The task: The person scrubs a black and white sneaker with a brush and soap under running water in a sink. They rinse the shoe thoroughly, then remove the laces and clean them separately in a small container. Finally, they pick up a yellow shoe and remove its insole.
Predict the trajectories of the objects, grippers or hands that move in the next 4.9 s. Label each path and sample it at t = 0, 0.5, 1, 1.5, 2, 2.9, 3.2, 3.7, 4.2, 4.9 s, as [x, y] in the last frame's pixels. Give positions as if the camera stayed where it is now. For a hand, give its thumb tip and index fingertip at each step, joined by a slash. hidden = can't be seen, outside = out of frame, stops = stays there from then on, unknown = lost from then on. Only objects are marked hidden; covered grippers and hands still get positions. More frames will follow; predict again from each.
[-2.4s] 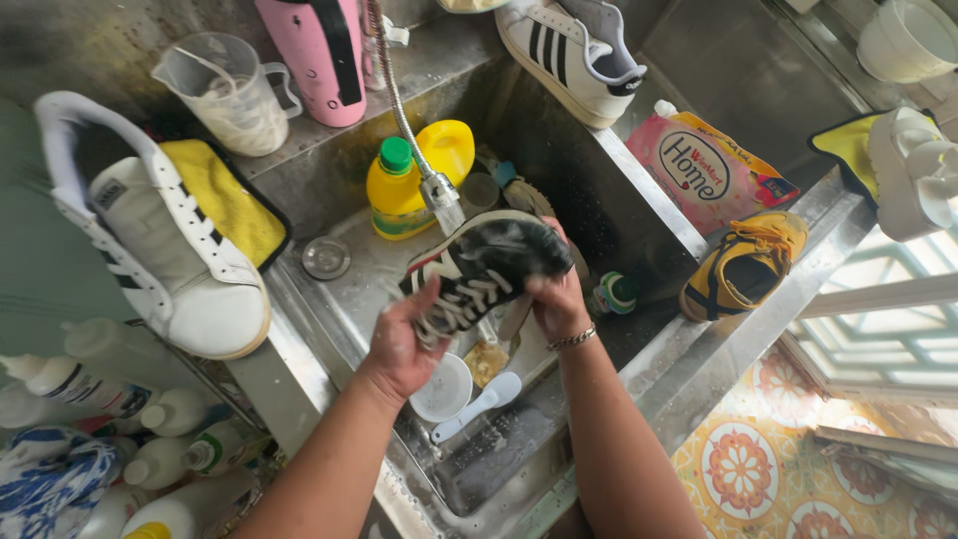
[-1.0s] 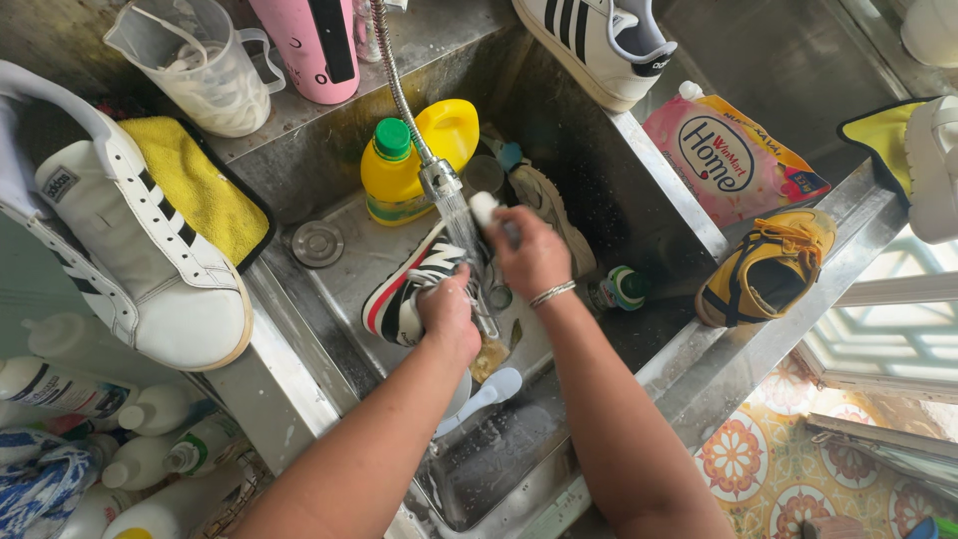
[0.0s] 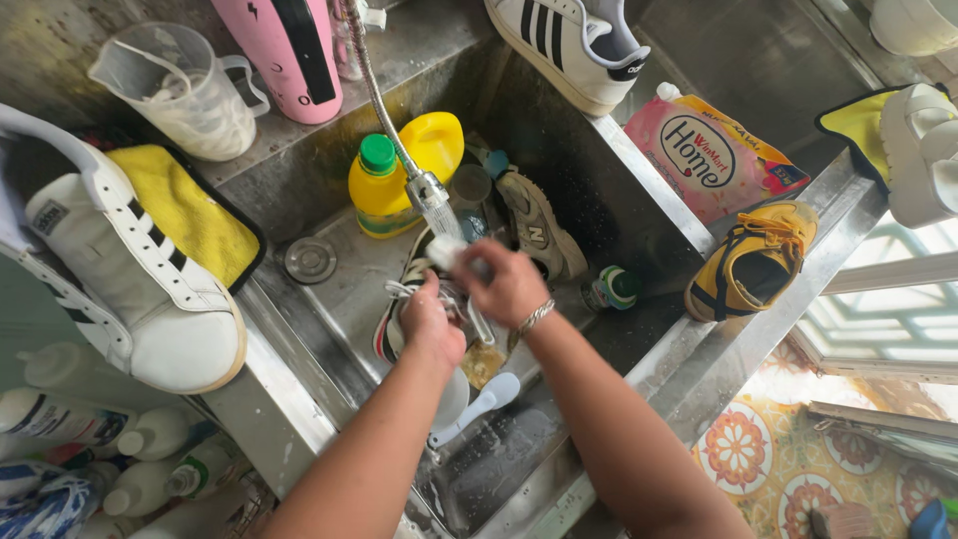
black and white sneaker with red stripe: [419, 293] [458, 279] [420, 280] [433, 283] [429, 281] [420, 292] [418, 302] [438, 283] [493, 244] [503, 244]
white scrub brush: [457, 258] [513, 237] [477, 251] [522, 234] [500, 250] [491, 240] [485, 252] [457, 272] [565, 221] [570, 212]
left hand: [428, 270]/[446, 270] [425, 259]/[451, 250] [452, 277]/[456, 272] [473, 293]/[473, 282] [471, 307]/[476, 297] [431, 276]/[428, 272] [415, 285]/[426, 293] [413, 281]/[421, 277] [455, 245]/[463, 243] [495, 278]/[467, 279]
right hand: [457, 272]/[464, 259] [506, 246]/[513, 235] [477, 267]/[483, 251] [508, 240]/[519, 229] [497, 266]/[505, 252] [482, 255]/[492, 243] [476, 264]/[485, 256] [453, 292]/[459, 272] [522, 216]/[534, 237] [525, 212]/[544, 224]

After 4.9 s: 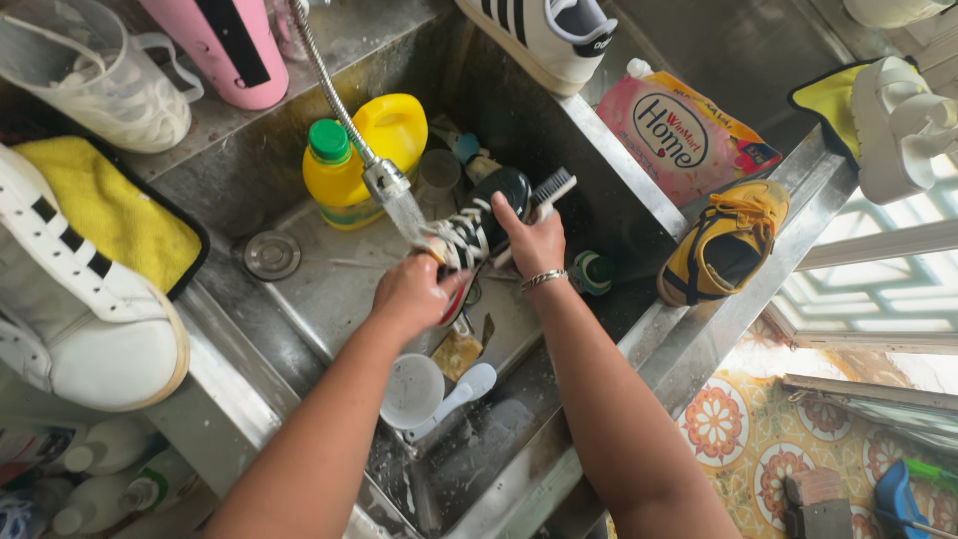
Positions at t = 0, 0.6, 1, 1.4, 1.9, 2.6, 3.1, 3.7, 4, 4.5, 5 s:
black and white sneaker with red stripe: [476, 237] [445, 256] [452, 266] [458, 250] [477, 218] [487, 205] [480, 168] [463, 314] [436, 332] [441, 309] [441, 312]
white scrub brush: [543, 202] [445, 252] [444, 270] [501, 316] stops
left hand: [468, 273]/[440, 274] [392, 213]/[436, 224] [416, 233]/[441, 242] [437, 209]/[436, 247] [473, 234]/[472, 234] [450, 221]/[465, 234] [452, 225]/[470, 230] [406, 261]/[443, 290] [417, 261]/[421, 264] [420, 248]/[406, 251] [417, 239]/[396, 248]
right hand: [498, 203]/[518, 214] [449, 274]/[453, 255] [447, 273]/[452, 256] [490, 268]/[505, 268] [481, 227]/[510, 210] [470, 231]/[526, 190] [470, 243]/[540, 162] [488, 320]/[458, 316] [461, 302]/[423, 329] [438, 301]/[434, 312] [437, 304]/[438, 314]

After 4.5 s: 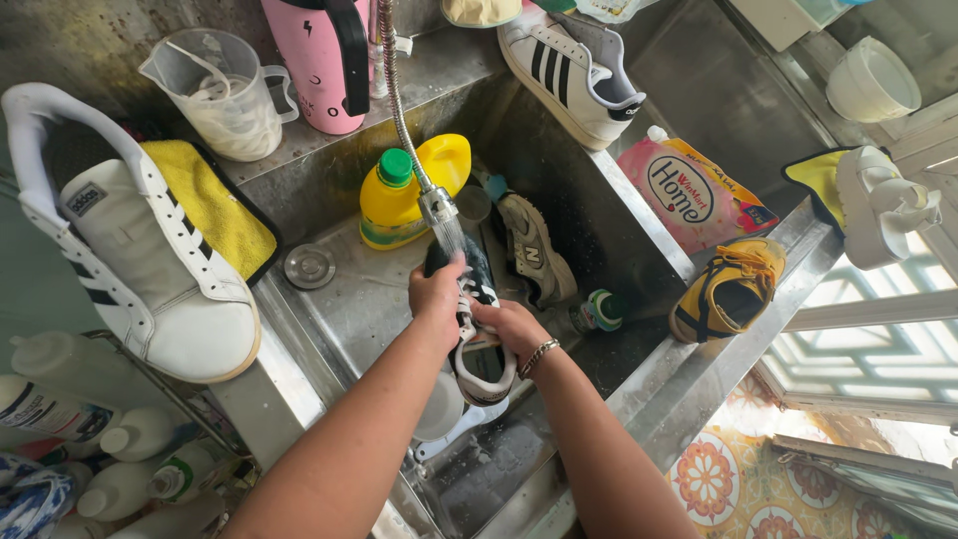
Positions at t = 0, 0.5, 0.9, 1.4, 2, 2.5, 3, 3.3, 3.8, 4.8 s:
black and white sneaker with red stripe: [473, 311] [473, 314] [472, 302] [470, 292] [468, 286] [508, 228] [501, 257] [451, 336] [665, 455] hidden
clear plastic measuring jug: [222, 96] [222, 96] [222, 96] [222, 96] [222, 96] [222, 96] [222, 96] [222, 96] [222, 96] [183, 86]
left hand: [461, 253]/[443, 257] [460, 244]/[436, 253] [457, 244]/[443, 247] [460, 239]/[444, 232] [462, 234]/[445, 227] [451, 251]/[465, 258] [474, 263]/[500, 254] [463, 282]/[484, 270] [636, 404]/[656, 368] [286, 119]/[160, 94]
right hand: [472, 303]/[465, 314] [469, 306]/[468, 317] [465, 300]/[466, 308] [464, 292]/[464, 299] [466, 294]/[463, 297] [497, 233]/[510, 233] [517, 252]/[554, 235] [493, 356]/[519, 308] [654, 500]/[621, 465] [691, 432]/[681, 435]

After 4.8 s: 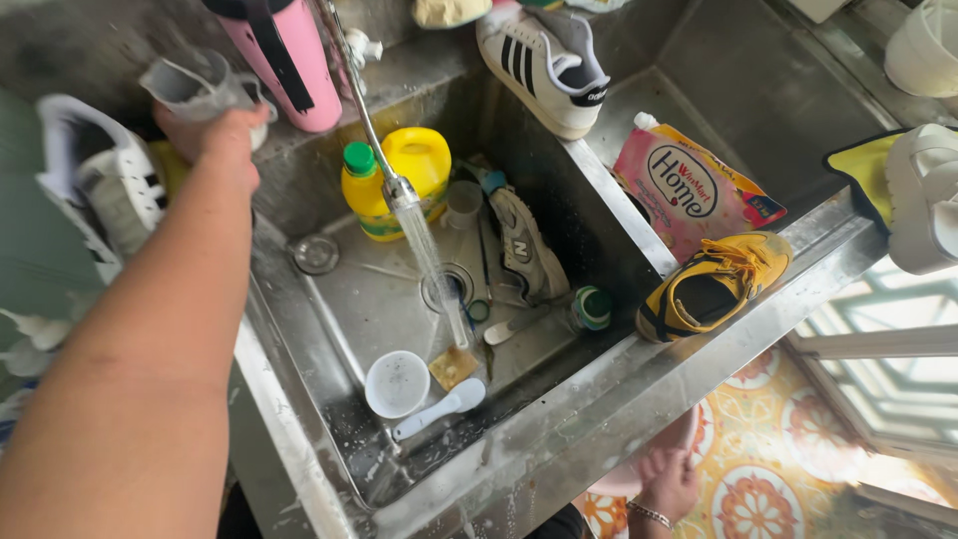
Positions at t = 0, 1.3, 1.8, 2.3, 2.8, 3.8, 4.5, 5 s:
clear plastic measuring jug: [207, 99] [431, 283] [432, 280] [435, 271] [431, 273] [432, 272] [434, 264] [430, 256]
bunch of white shoelaces: hidden [409, 270] [407, 269] [413, 260] [412, 260] [414, 256] [413, 248] [420, 245]
thin dark blue paintbrush: [484, 258] hidden [541, 232] [496, 257] [509, 248] [506, 243] [477, 251] [506, 248]
left hand: [267, 118]/[175, 102] [411, 269]/[357, 215] [405, 272]/[354, 217] [423, 265]/[382, 213] [425, 257]/[389, 206] [428, 260]/[397, 210] [426, 247]/[391, 202] [420, 249]/[387, 197]
right hand: [681, 447]/[670, 449] [474, 308]/[475, 301] [514, 277]/[518, 266] [460, 245]/[465, 238] [520, 235]/[514, 233] [499, 235]/[505, 235] [432, 247]/[436, 240] [498, 233]/[494, 231]

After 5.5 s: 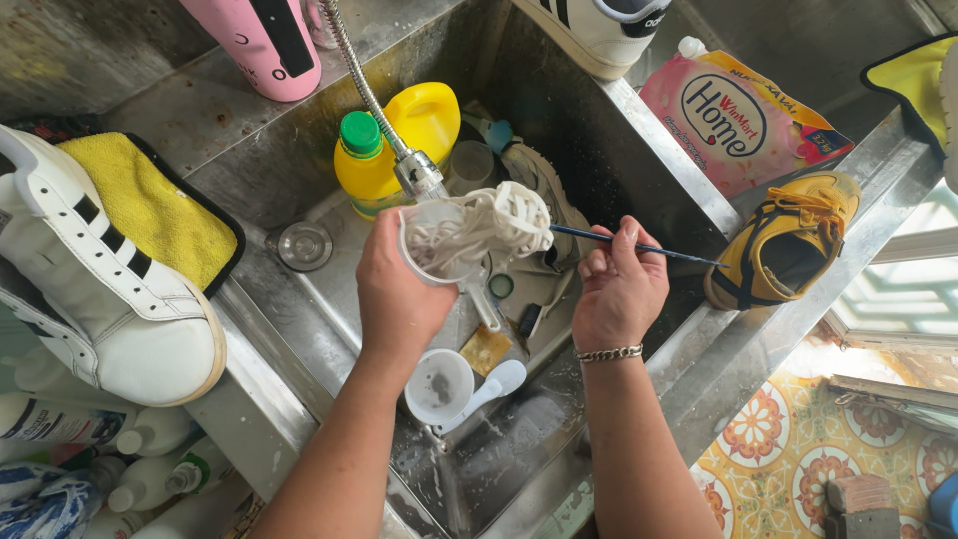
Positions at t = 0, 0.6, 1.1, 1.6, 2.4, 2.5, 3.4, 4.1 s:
clear plastic measuring jug: [445, 241] [434, 243] [444, 241] [428, 228] [403, 219] [379, 211] [155, 77] [147, 69]
bunch of white shoelaces: [491, 225] [453, 238] [449, 239] [425, 231] [474, 255] stops
thin dark blue paintbrush: [621, 243] [610, 264] [577, 237] [605, 243] [621, 245] [586, 252] [572, 244] hidden
left hand: [458, 269]/[419, 217] [455, 266]/[412, 220] [456, 261]/[419, 215] [448, 258]/[399, 201] [436, 240]/[372, 196] [417, 240]/[347, 192] [235, 118]/[81, 94] [218, 113]/[60, 108]
right hand: [634, 226]/[629, 224] [582, 247]/[590, 245] [598, 223]/[589, 222] [594, 225]/[597, 227] [577, 230]/[579, 231] [550, 249]/[551, 247] [545, 256]/[544, 248] [545, 255]/[558, 232]

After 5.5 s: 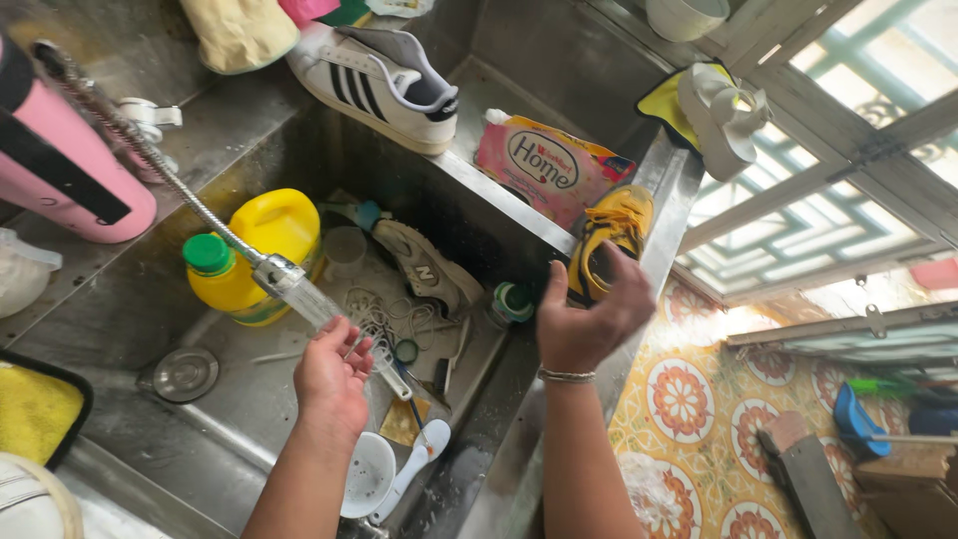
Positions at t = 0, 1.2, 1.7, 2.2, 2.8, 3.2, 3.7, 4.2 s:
yellow sneaker with black stripes: [611, 244] [417, 462] [434, 457] [464, 511] outside outside outside outside
left hand: [339, 320]/[339, 317] outside outside outside outside outside outside outside
right hand: [556, 266]/[604, 250] outside outside outside outside outside outside outside

